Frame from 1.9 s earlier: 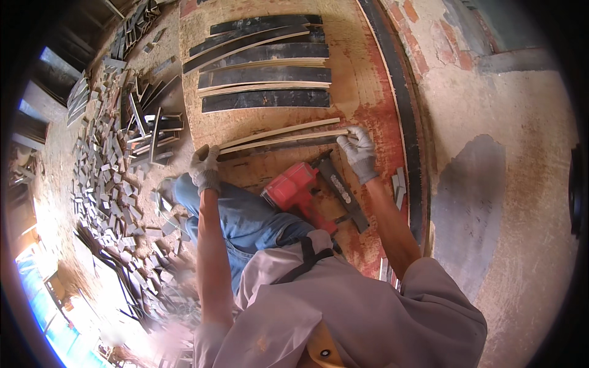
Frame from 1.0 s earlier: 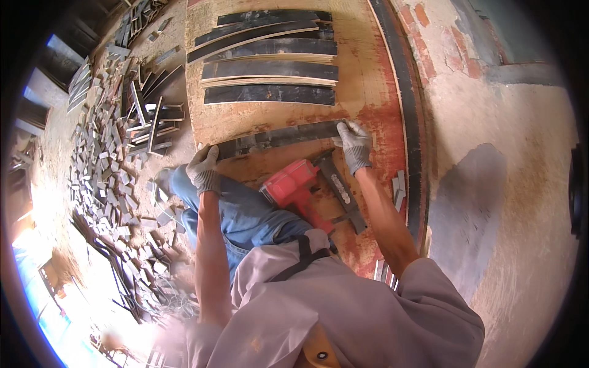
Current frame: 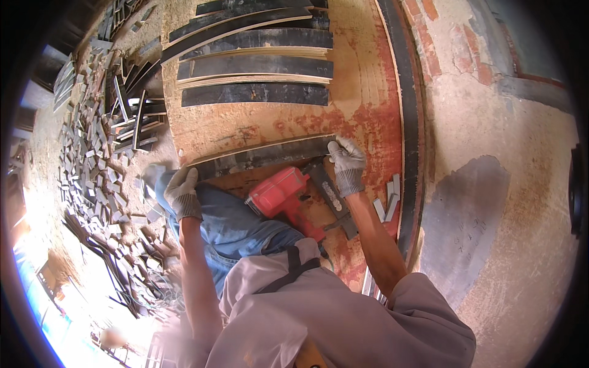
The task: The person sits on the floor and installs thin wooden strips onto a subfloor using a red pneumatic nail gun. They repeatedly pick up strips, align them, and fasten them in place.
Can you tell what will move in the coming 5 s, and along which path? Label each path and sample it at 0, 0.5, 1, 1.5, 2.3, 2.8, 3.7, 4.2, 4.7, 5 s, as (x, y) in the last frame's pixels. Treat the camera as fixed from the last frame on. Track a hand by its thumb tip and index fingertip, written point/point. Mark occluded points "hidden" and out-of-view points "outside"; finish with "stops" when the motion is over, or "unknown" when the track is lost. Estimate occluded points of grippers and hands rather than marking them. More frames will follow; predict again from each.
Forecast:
red pneumatic nail gun: (293, 198) (293, 198) (293, 198) (293, 198) (293, 198) (293, 198) (354, 205) (373, 178) (370, 176) (353, 173)
left hand: (192, 170)/(186, 165) (191, 171)/(186, 165) (192, 173)/(185, 167) (194, 171)/(187, 166) (199, 167)/(191, 160) (268, 148)/(263, 144) stops
right hand: (332, 143)/(333, 137) (330, 145)/(334, 136) (330, 142)/(333, 137) (332, 141)/(335, 136) (326, 139)/(332, 138) (329, 139)/(334, 136) (337, 223)/(339, 207) (365, 188)/(369, 201) (364, 186)/(360, 187) (349, 190)/(354, 198)

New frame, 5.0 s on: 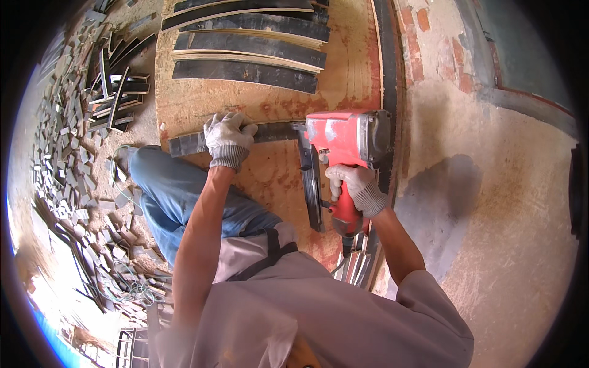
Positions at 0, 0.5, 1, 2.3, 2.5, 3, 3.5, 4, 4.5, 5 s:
red pneumatic nail gun: (339, 155) (330, 156) (353, 163) (340, 169) (343, 177) (328, 179) (322, 179) (304, 184) (320, 181) (288, 183)
pair of black-faced plywood strips: (243, 134) (236, 136) (241, 132) (284, 123) (290, 122) (295, 130) (294, 129) (294, 127) (288, 130) (113, 75)
left hand: (252, 127)/(247, 126) (254, 127)/(247, 125) (251, 125)/(246, 123) (224, 130)/(213, 142) (228, 129)/(220, 142) (232, 145)/(235, 147) (234, 143)/(237, 144) (233, 145)/(235, 146) (239, 150)/(234, 144) (106, 162)/(113, 151)
right hand: (332, 171)/(337, 180) (324, 175)/(323, 180) (349, 172)/(338, 168) (329, 179)/(323, 170) (333, 188)/(328, 193) (320, 193)/(322, 207) (314, 197)/(316, 208) (294, 202)/(298, 209) (310, 203)/(311, 200) (277, 205)/(298, 179)

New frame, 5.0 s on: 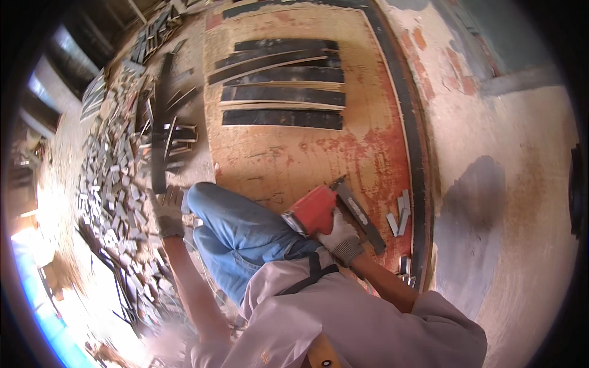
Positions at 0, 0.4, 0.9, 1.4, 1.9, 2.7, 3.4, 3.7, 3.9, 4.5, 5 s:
pair of black-faced plywood strips: (161, 124) (143, 142) stops
black-faced plywood strip: (283, 94) (283, 94) (301, 109) (328, 156) (297, 157) (283, 159) (286, 169) stops
black-faced plywood strip: hidden hidden (273, 125) (287, 135) (280, 142) (283, 154) (286, 161) (285, 161) (287, 161) (284, 161) hidden
left hand: (160, 196)/(166, 188) (216, 137)/(202, 128) (231, 127)/(208, 119) (233, 150)/(225, 143) (220, 164)/(216, 161) (225, 175)/(218, 173) (227, 182)/(219, 177) (226, 184)/(217, 180) (227, 184)/(218, 181) (228, 184)/(219, 181) (290, 176)/(276, 152)
right hand: (316, 233)/(334, 209) (335, 118)/(339, 96) (360, 126)/(361, 118) (397, 153)/(389, 147) (360, 141)/(355, 137) (340, 140)/(339, 138) (344, 150)/(345, 145) (343, 149)/(346, 145) stops

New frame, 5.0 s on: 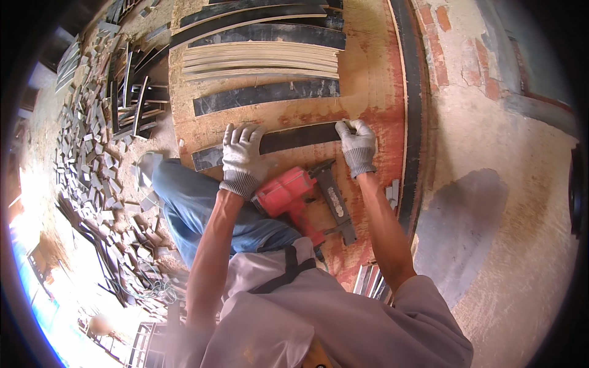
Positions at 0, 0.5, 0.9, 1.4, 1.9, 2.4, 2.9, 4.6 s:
red pneumatic nail gun: (297, 197) (297, 197) (297, 197) (322, 204) (387, 160) (384, 161) (364, 161) (340, 194)
black-faced plywood strip: (269, 142) (272, 142) (273, 142) (270, 144) (269, 144) (265, 145) (258, 147) (309, 147)
left hand: (272, 155)/(258, 127) (279, 144)/(269, 131) (273, 135)/(269, 132) (276, 134)/(270, 131) (276, 134)/(271, 131) (275, 133)/(272, 131) (276, 134)/(272, 132) (259, 159)/(259, 157)
right hand: (337, 124)/(342, 123) (336, 125)/(340, 123) (315, 191)/(335, 169) (314, 217)/(334, 189) (380, 172)/(383, 183) (374, 171)/(372, 175) (357, 173)/(355, 178) (333, 208)/(335, 222)

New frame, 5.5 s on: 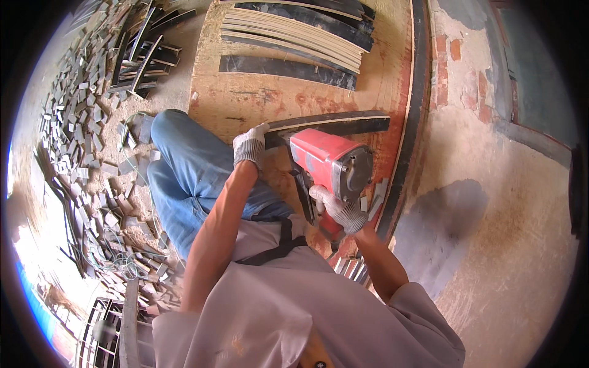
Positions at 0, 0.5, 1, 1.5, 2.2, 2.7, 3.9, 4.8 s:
red pneumatic nail gun: (326, 172) (346, 176) (366, 170) (331, 181) (307, 178) stops
black-faced plywood strip: (324, 124) (321, 125) (318, 125) (282, 107) (136, 42) stops
black-faced plywood strip: (324, 118) (322, 118) (319, 118) (283, 101) (136, 41) stops
black-faced plywood strip: (289, 69) (289, 69) (289, 69) (289, 69) (289, 69) (295, 82) (280, 89) (277, 96)
black-faced plywood strip: hidden hidden hidden hidden (293, 53) (297, 55) (285, 116) (276, 120)
left hand: (265, 126)/(265, 131) (262, 123)/(263, 126) (258, 122)/(260, 126) (210, 111)/(212, 111) (231, 73)/(228, 51) (231, 89)/(227, 78) (210, 100)/(201, 93) (204, 98)/(201, 86)
right hand: (316, 189)/(317, 190) (330, 189)/(332, 201) (351, 181)/(347, 186) (320, 196)/(342, 178) (356, 82)/(368, 73) (354, 81)/(361, 76) (346, 122)/(348, 114) (350, 114)/(355, 104)

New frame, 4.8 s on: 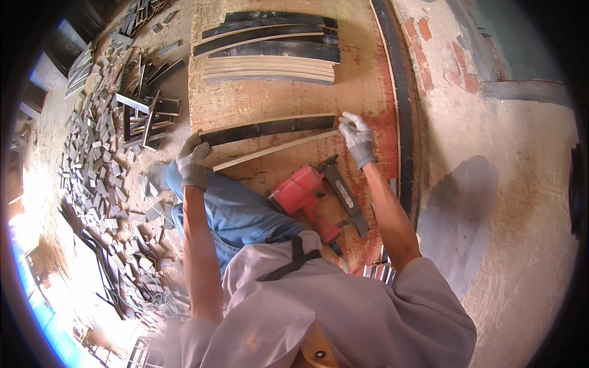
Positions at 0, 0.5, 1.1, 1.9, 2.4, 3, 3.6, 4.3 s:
black-faced plywood strip: (269, 127) (270, 130) (275, 131) (272, 131) (275, 133) (274, 142) stops
black-faced plywood strip: (276, 149) (276, 149) (277, 149) (272, 138) (274, 141) (273, 151) stops
left hand: (206, 143)/(202, 132) (210, 142)/(206, 133) (208, 137)/(204, 134) (201, 139)/(199, 138) (210, 145)/(202, 142) (209, 153)/(202, 151) stops
right hand: (343, 126)/(345, 115) (338, 129)/(341, 123) (335, 141)/(340, 130) (341, 129)/(342, 123) (337, 130)/(337, 128) (336, 141)/(337, 138) stops

